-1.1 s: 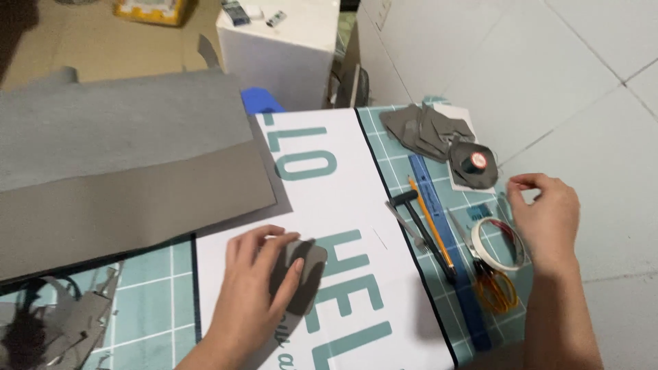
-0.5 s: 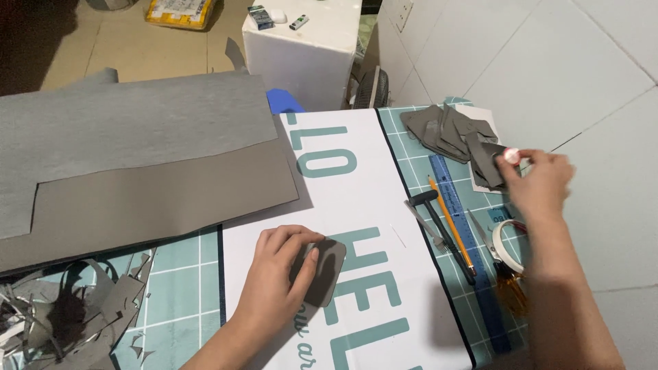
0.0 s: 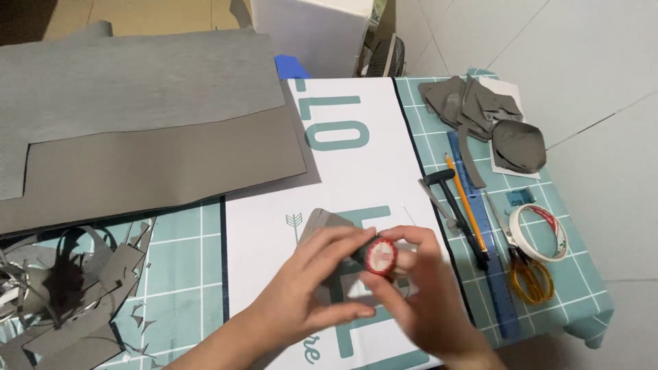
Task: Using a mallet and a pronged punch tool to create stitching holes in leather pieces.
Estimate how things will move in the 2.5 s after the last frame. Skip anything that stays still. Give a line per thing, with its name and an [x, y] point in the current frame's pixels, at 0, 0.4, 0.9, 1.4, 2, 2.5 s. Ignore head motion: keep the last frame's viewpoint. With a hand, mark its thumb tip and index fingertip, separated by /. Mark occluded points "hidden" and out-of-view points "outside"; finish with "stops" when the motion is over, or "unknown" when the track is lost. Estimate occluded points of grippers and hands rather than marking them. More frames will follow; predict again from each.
spool of dark thread with red-rimmed end: [376, 256] [346, 246] [290, 198] [295, 205] [295, 212] [292, 207]
left hand: [368, 306]/[368, 230] [353, 269]/[343, 238] [299, 201]/[287, 194] [308, 213]/[288, 203] [306, 225]/[299, 194] [322, 224]/[321, 202]
right hand: [376, 273]/[385, 245] [367, 261]/[356, 246] [482, 260]/[478, 266] [526, 229]/[532, 224] [468, 217]/[460, 205] [413, 215]/[415, 226]

